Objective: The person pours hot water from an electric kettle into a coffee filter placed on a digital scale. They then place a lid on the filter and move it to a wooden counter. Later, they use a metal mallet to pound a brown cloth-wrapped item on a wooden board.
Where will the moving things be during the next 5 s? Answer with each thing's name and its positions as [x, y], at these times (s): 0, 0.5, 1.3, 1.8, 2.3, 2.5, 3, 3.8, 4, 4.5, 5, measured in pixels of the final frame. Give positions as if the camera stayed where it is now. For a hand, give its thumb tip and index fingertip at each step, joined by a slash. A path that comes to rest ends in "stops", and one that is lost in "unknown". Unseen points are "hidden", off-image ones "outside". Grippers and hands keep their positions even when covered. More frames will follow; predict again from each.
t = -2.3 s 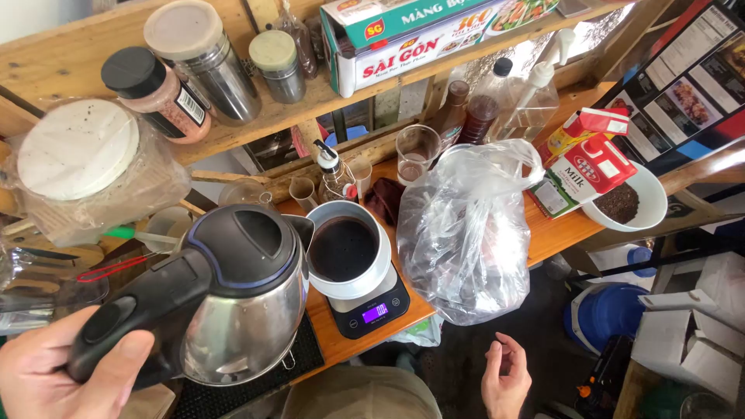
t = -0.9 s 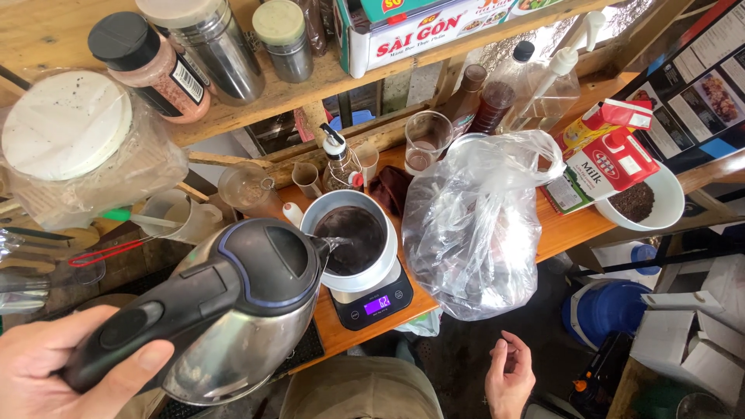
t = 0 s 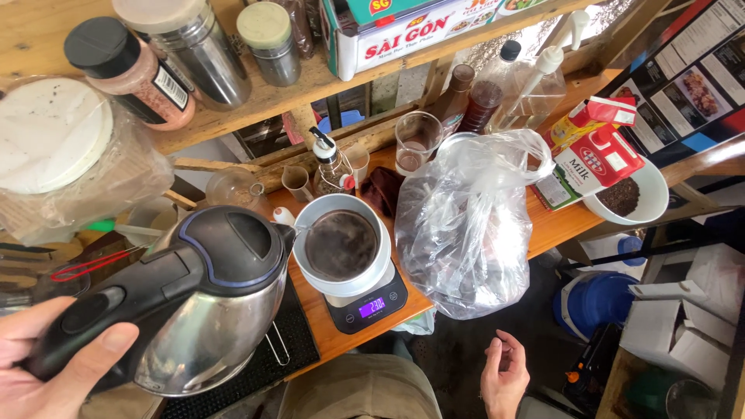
steel electric kettle with black handle: [212, 300] [229, 300] [201, 305] [235, 308] [214, 331] [201, 314] [230, 296] [211, 308] [220, 293] [224, 323] [207, 298]
left hand: [128, 326]/[118, 329] [145, 332]/[139, 340] [115, 337]/[103, 336] [157, 339]/[150, 341] [137, 360]/[127, 369] [122, 344]/[105, 336] [148, 320]/[141, 323] [130, 338]/[111, 325] [140, 321]/[128, 307] [144, 353]/[144, 357] [121, 329]/[108, 319]

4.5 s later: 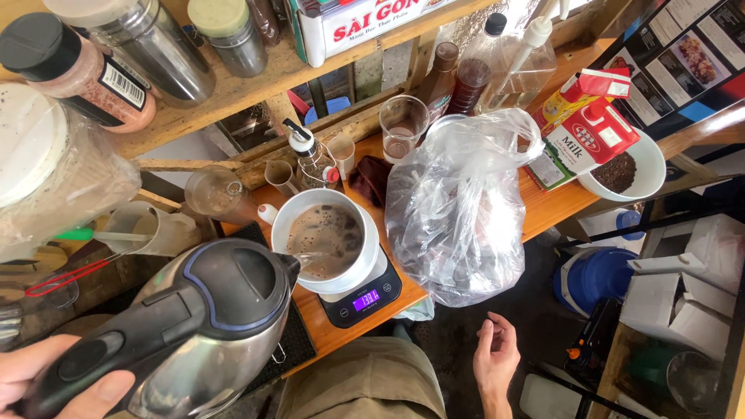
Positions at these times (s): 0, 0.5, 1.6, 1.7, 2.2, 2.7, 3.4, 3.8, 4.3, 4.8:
steel electric kettle with black handle: [209, 328] [192, 303] [185, 308] [187, 302] [203, 331] [181, 312] [196, 331] [198, 326] [201, 320] [178, 311]
left hand: [125, 366]/[127, 369] [102, 342]/[89, 331] [93, 351]/[72, 337] [96, 342]/[73, 326] [111, 375]/[103, 375] [88, 351]/[64, 336] [106, 372]/[100, 366] unknown

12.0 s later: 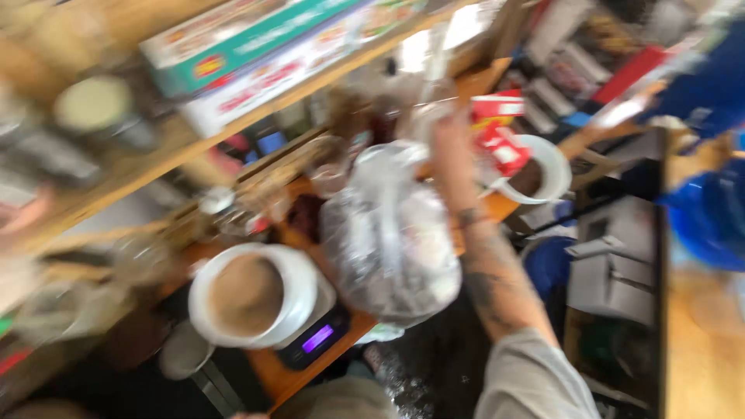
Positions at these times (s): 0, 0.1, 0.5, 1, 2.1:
round metal lid with black knob: [431, 121] [445, 113] [227, 309] [198, 313] [279, 284]
right hand: [446, 135]/[444, 131] [453, 130]/[449, 128] [274, 307]/[218, 308] [215, 316]/[195, 305] [266, 352]/[301, 286]

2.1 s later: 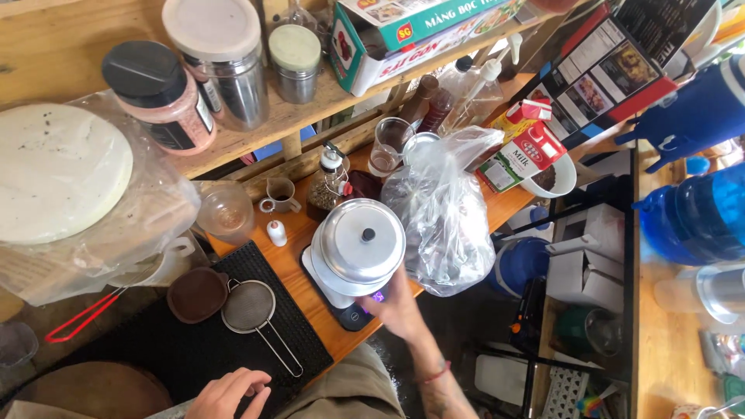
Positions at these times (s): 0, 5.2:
metal phin coffee filter on a cup: [355, 256] outside
round metal lid with black knob: [364, 239] outside
right hand: [354, 299]/[382, 242] outside

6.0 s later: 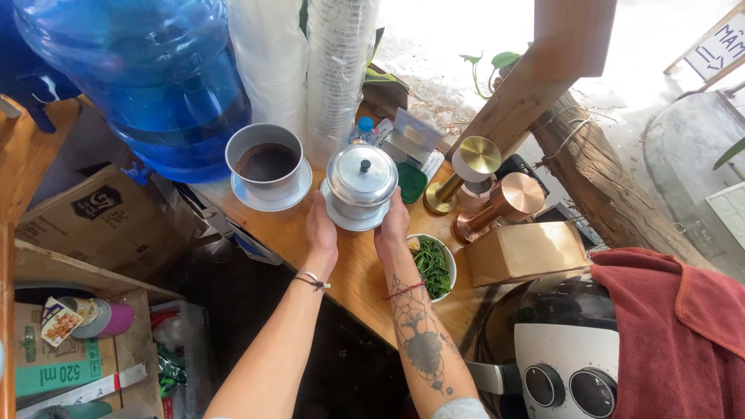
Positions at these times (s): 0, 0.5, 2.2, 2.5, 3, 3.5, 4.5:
metal phin coffee filter on a cup: [268, 165] [268, 165] [268, 165] [269, 171] [258, 195] outside hidden
left hand: [320, 189]/[324, 182] [319, 193]/[327, 187] [163, 340]/[160, 349] [32, 108]/outside [92, 389]/[66, 381] outside outside
right hand: [396, 185]/[386, 186] [392, 182]/[383, 186] [280, 235]/[311, 208] [251, 212]/[289, 182] [233, 229]/[266, 194] outside outside

